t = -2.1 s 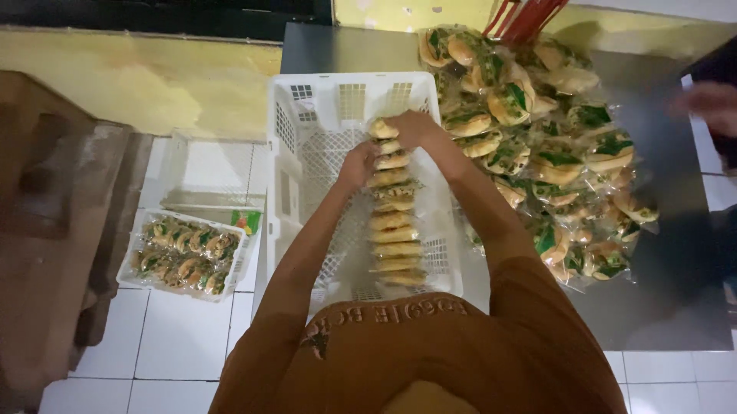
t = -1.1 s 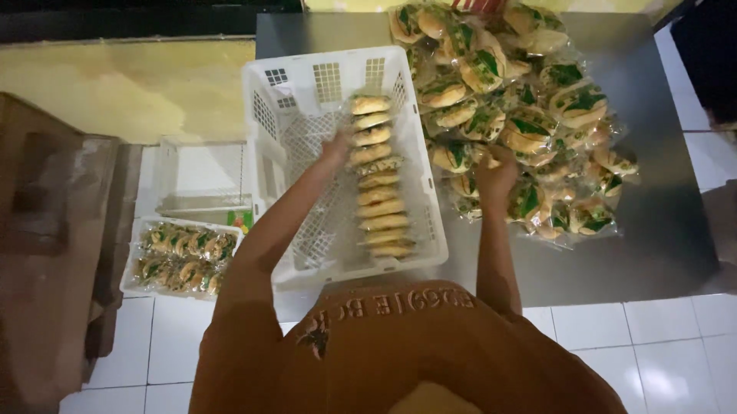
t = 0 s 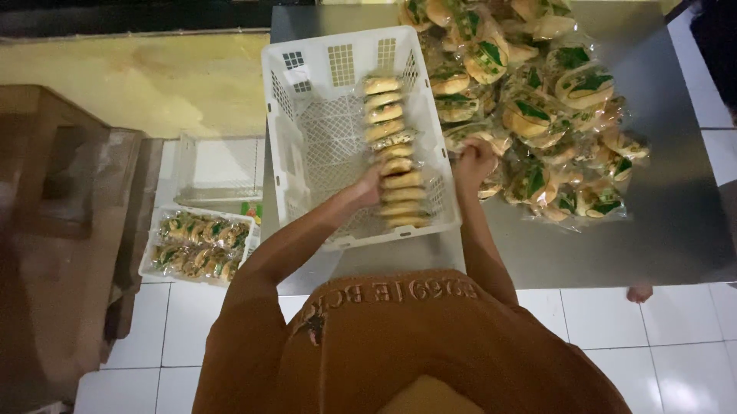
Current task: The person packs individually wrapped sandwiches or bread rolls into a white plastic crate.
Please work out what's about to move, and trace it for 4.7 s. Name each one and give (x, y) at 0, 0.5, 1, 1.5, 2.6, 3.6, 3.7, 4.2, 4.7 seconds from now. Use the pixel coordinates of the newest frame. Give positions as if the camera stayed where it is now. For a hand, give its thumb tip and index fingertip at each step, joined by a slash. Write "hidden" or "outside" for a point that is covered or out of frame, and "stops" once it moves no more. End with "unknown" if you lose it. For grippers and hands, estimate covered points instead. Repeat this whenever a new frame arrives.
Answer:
wrapped bread roll: (474, 139) (471, 169) (362, 226) (335, 239) (358, 235) (351, 236) stops
wrapped bread roll: hidden hidden hidden hidden (487, 123) (351, 221) (351, 219) (356, 217) (358, 218)
left hand: (395, 154)/(410, 159) (382, 154)/(380, 136) (351, 211)/(355, 213) (331, 248)/(323, 231) (363, 246)/(360, 214) (333, 236)/(348, 210) (337, 232)/(346, 211) (353, 230)/(356, 209) (359, 224)/(359, 197)
right hand: (475, 142)/(472, 141) (449, 176)/(442, 172) (357, 242)/(349, 238) (400, 222)/(393, 223) (516, 133)/(518, 123) (372, 229)/(377, 220) (372, 227)/(378, 219) (458, 164)/(472, 155) (486, 154)/(493, 154)

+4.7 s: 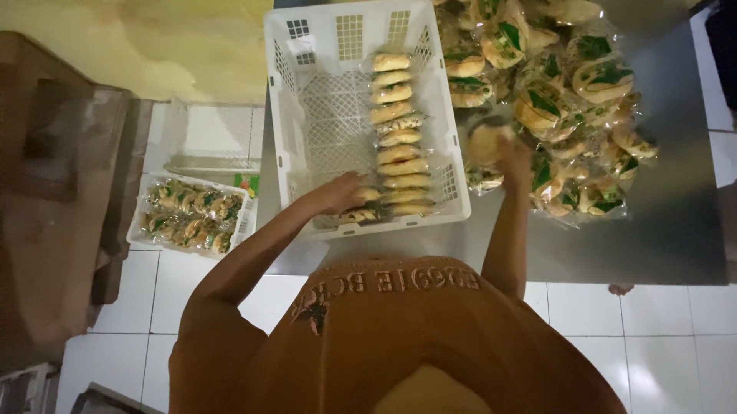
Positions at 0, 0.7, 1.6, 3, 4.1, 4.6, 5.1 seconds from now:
wrapped bread roll: (488, 143) (369, 136) (354, 181) (367, 175) (360, 182) stops
wrapped bread roll: hidden hidden hidden (352, 130) (358, 169) stops
left hand: (363, 202)/(366, 175) (326, 142)/(328, 134) (348, 198)/(343, 189) (349, 188)/(348, 179) (344, 188)/(330, 172) (342, 188)/(329, 174) (345, 188)/(338, 161)
right hand: (497, 141)/(503, 142) (376, 137)/(374, 121) (362, 186)/(353, 176) (363, 133)/(352, 108) (410, 102)/(407, 93) (460, 96)/(459, 79) (498, 64)/(511, 37)

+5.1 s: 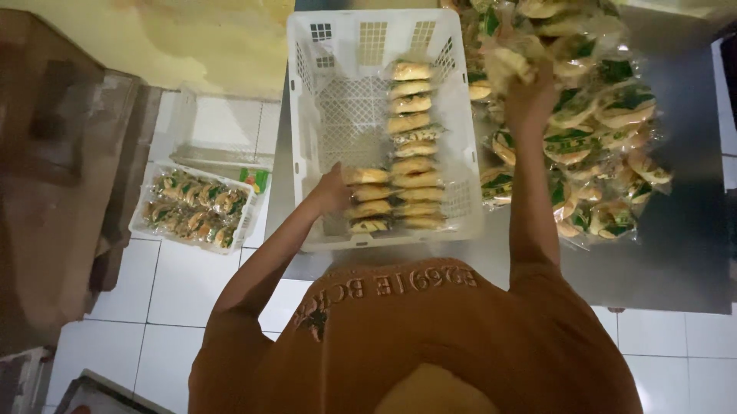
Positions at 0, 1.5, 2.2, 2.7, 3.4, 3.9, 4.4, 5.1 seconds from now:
wrapped bread roll: (507, 64) (371, 161) (372, 163) (371, 163) (366, 165) stops
wrapped bread roll: hidden (510, 136) (510, 92) (360, 129) (355, 148) (358, 148) (360, 151) (365, 152)
wrapped bread roll: hidden hidden hidden hidden hidden hidden (501, 104) (356, 122)
left hand: (355, 196)/(349, 169) (358, 184)/(350, 168) (359, 186)/(354, 173) (359, 188)/(357, 175) (358, 188)/(358, 176) (357, 184)/(345, 159) (352, 165)/(340, 138) (355, 156)/(354, 146)
right hand: (518, 81)/(534, 55) (472, 162)/(477, 131) (532, 90)/(535, 84) (364, 138)/(359, 120) (349, 158)/(346, 141) (486, 99)/(494, 68) (491, 106)/(501, 84) (360, 134)/(354, 110)

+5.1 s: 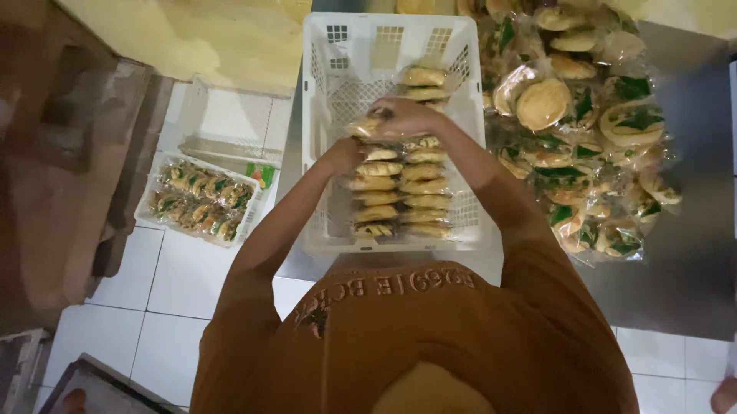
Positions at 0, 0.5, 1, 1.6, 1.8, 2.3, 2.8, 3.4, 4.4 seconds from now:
wrapped bread roll: (371, 124) (365, 135) (372, 138) (374, 135) (384, 146) stops
wrapped bread roll: hidden hidden hidden (560, 68) (469, 74) (390, 113) (386, 124) (387, 122) (386, 129)
wrapped bread roll: (542, 103) (542, 103) (556, 102) (510, 108) (510, 108) (510, 108) (510, 108) (516, 103) (417, 83)
left hand: (367, 158)/(365, 148) (365, 148)/(363, 137) (360, 161)/(357, 158) (367, 154)/(359, 155) (389, 134)/(391, 135) (379, 125)/(383, 100) (384, 134)/(382, 115) (398, 137)/(383, 105) (429, 104)/(438, 74)
right hand: (375, 136)/(369, 112) (363, 133)/(368, 123) (504, 103)/(526, 72) (566, 72)/(570, 74) (512, 68)/(497, 64) (403, 104)/(395, 104) (522, 86)/(521, 82) (487, 115)/(507, 86) (452, 86)/(446, 64)

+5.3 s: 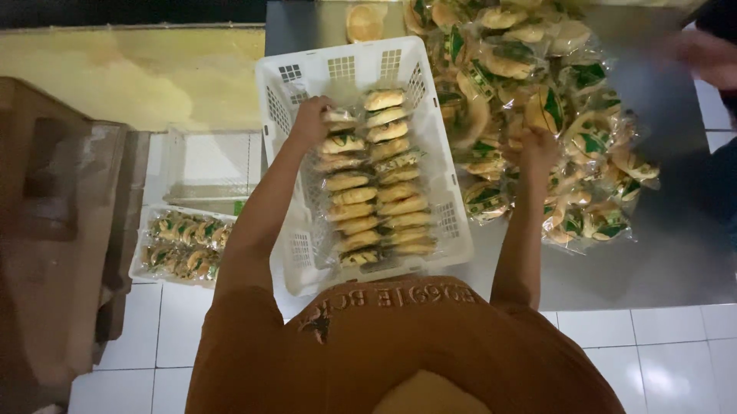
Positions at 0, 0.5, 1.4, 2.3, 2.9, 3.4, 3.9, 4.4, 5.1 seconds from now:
wrapped bread roll: hidden (470, 148) (447, 120) (342, 106) (337, 118) (339, 125) (325, 116) (320, 112) (330, 110)
wrapped bread roll: hidden hidden hidden hidden (476, 155) (500, 112) (330, 91) stops
left hand: (334, 126)/(332, 108) (351, 140)/(335, 113) (435, 178)/(432, 125) (331, 111)/(331, 99) (351, 123)/(339, 104) (359, 139)/(343, 116) (339, 143)/(321, 119) (323, 104)/(342, 107) (330, 119)/(321, 98)
right hand: (522, 131)/(522, 125) (444, 177)/(460, 163) (458, 117)/(482, 112) (498, 134)/(515, 119) (466, 181)/(474, 153) (519, 127)/(511, 115) (354, 102)/(342, 73) (337, 101)/(325, 87) (459, 113)/(464, 98)

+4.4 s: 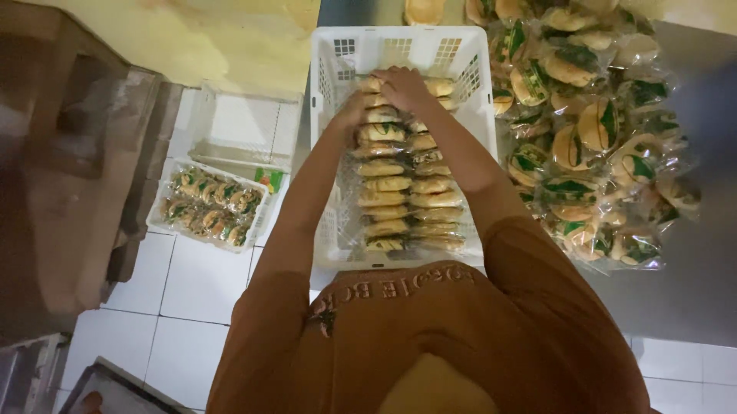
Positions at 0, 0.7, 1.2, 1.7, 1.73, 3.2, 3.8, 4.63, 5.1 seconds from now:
wrapped bread roll: (636, 164) (636, 164) (631, 147) (608, 143) (600, 141) (376, 198) (352, 218) (351, 208) (344, 211)
left hand: (371, 90)/(389, 95) (370, 105)/(365, 81) (322, 163)/(311, 146) (316, 185)/(302, 165) (316, 186)/(302, 166) (353, 213)/(345, 185) (341, 211)/(345, 195) (324, 210)/(333, 186) (324, 183)/(335, 170)
right hand: (384, 88)/(373, 72) (511, 121)/(520, 105) (597, 139)/(649, 140) (608, 161)/(633, 154) (607, 162)/(628, 154) (378, 212)/(391, 173) (349, 227)/(351, 211) (344, 228)/(345, 192) (443, 195)/(445, 179)

